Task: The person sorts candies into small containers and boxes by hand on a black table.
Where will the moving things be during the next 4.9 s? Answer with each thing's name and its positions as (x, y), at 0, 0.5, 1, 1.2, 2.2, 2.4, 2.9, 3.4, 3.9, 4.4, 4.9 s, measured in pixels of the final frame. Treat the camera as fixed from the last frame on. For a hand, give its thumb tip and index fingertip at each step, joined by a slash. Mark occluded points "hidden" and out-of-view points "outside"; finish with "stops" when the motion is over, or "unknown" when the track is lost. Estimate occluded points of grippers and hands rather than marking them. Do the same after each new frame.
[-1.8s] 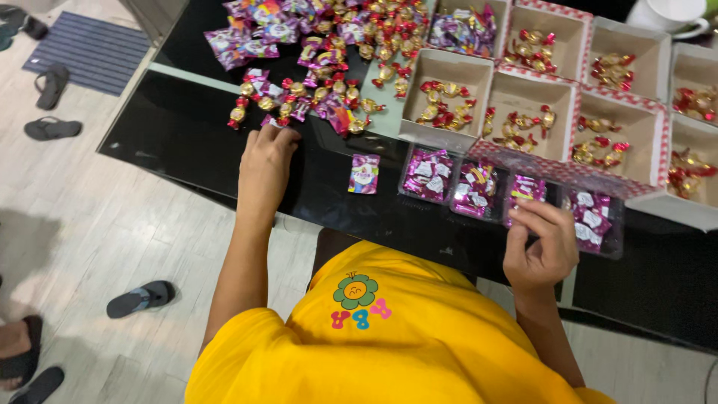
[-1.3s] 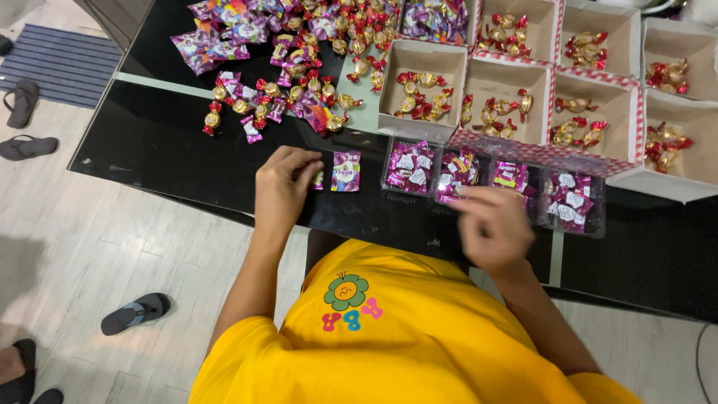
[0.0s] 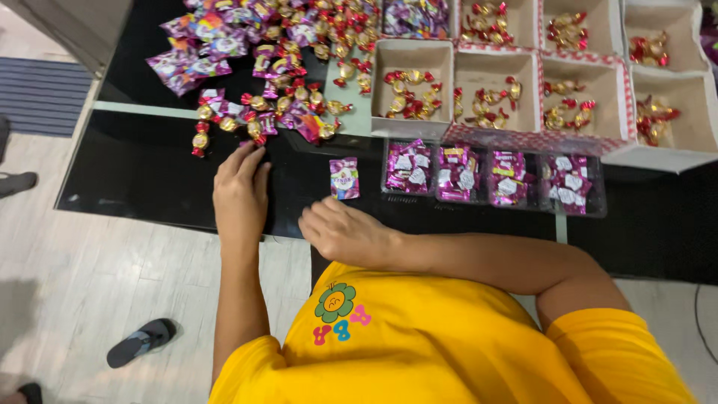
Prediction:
gold candy with red ends: (335, 108) (335, 108) (335, 108) (335, 108) (327, 113) (325, 127) hidden hidden hidden hidden hidden
left hand: (266, 165)/(261, 149) (336, 180)/(339, 170) (536, 202)/(563, 188) (592, 203)/(607, 192) (339, 133)/(338, 118) (331, 138)/(332, 117) (314, 125)/(317, 116) (438, 105)/(442, 86) (557, 89)/(578, 73) (442, 70)/(464, 29) (365, 83)/(360, 74)
right hand: (321, 233)/(308, 214) (514, 185)/(503, 180) (621, 204)/(622, 196) (631, 207)/(629, 199) (438, 140)/(425, 129) (354, 148)/(343, 134) (351, 141)/(347, 136) (525, 37)/outside (611, 81)/(624, 17) (666, 66)/outside (702, 63)/outside

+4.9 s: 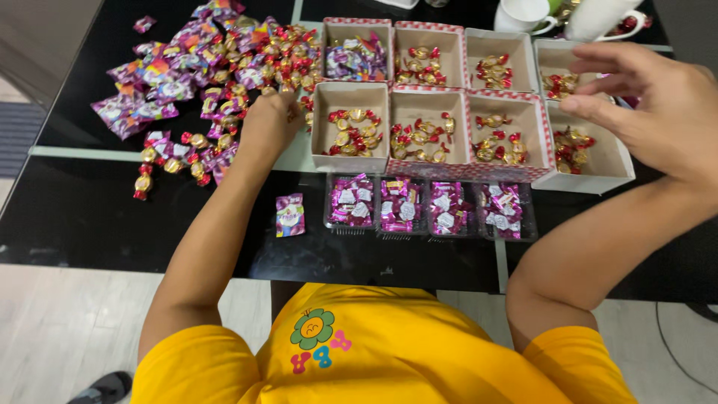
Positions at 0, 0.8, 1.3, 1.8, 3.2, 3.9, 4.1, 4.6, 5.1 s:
gold candy with red ends: (294, 110) (401, 92) (614, 110) hidden hidden hidden hidden hidden hidden
gold candy with red ends: hidden hidden hidden hidden (236, 124) (454, 82) (475, 79) hidden hidden
left hand: (300, 119)/(295, 111) (377, 108)/(376, 96) (287, 97)/(282, 79) (250, 133)/(257, 126) (236, 134)/(227, 126) (453, 81)/(454, 55) (460, 77)/(462, 56) (291, 59)/(290, 41) (220, 125)/(212, 110)
right hand: (568, 103)/(584, 50) (391, 115)/(384, 77) (598, 120)/(608, 112) (609, 101)/(626, 68) (589, 102)/(610, 65) (455, 96)/(451, 73) (473, 87)/(468, 72) (561, 59)/(559, 24) (576, 78)/(584, 37)

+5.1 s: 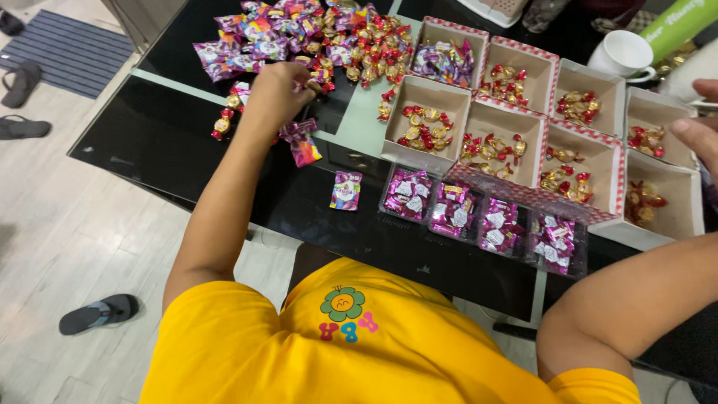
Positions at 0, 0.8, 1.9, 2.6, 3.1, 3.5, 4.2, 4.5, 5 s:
purple fruit candy packet with white label: (346, 191) (346, 191) (346, 191) (328, 197) (389, 72) (421, 56) hidden hidden hidden
gold candy with red ends: (311, 85) (567, 76) hidden hidden hidden hidden hidden hidden hidden
left hand: (306, 92)/(304, 76) (562, 89)/(567, 62) (284, 154)/(270, 118) (300, 174)/(294, 144) (323, 170)/(323, 148) (305, 153)/(310, 140) (448, 63)/(455, 12) (378, 47)/(367, 14) (344, 119)/(343, 88)
right hand: (679, 132)/(699, 93) (564, 99)/(576, 70) (555, 128)/(572, 95) (327, 203)/(310, 162) (398, 67)/(392, 60) (457, 43)/(458, 33) (495, 244)/(479, 241) (497, 219)/(480, 212) (430, 119)/(408, 111)

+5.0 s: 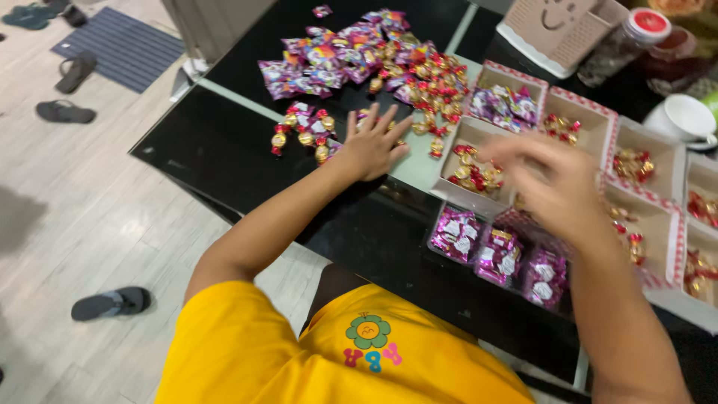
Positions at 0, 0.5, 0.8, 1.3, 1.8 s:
gold candy with red ends: hidden hidden (396, 154) (351, 138) (362, 165)
gold candy with red ends: (322, 153) (322, 153) (311, 147) (291, 136) (318, 164)
small purple wrapped candy: (358, 149) (358, 149) (358, 149) (337, 166) (358, 206)
left hand: (407, 149)/(409, 119) (381, 149)/(369, 110) (350, 153)/(317, 101) (333, 181)/(331, 147) (351, 227)/(353, 179)
right hand: (514, 168)/(493, 157) (416, 153)/(407, 111) (409, 156)/(400, 138) (360, 171)/(343, 150) (378, 213)/(368, 193)

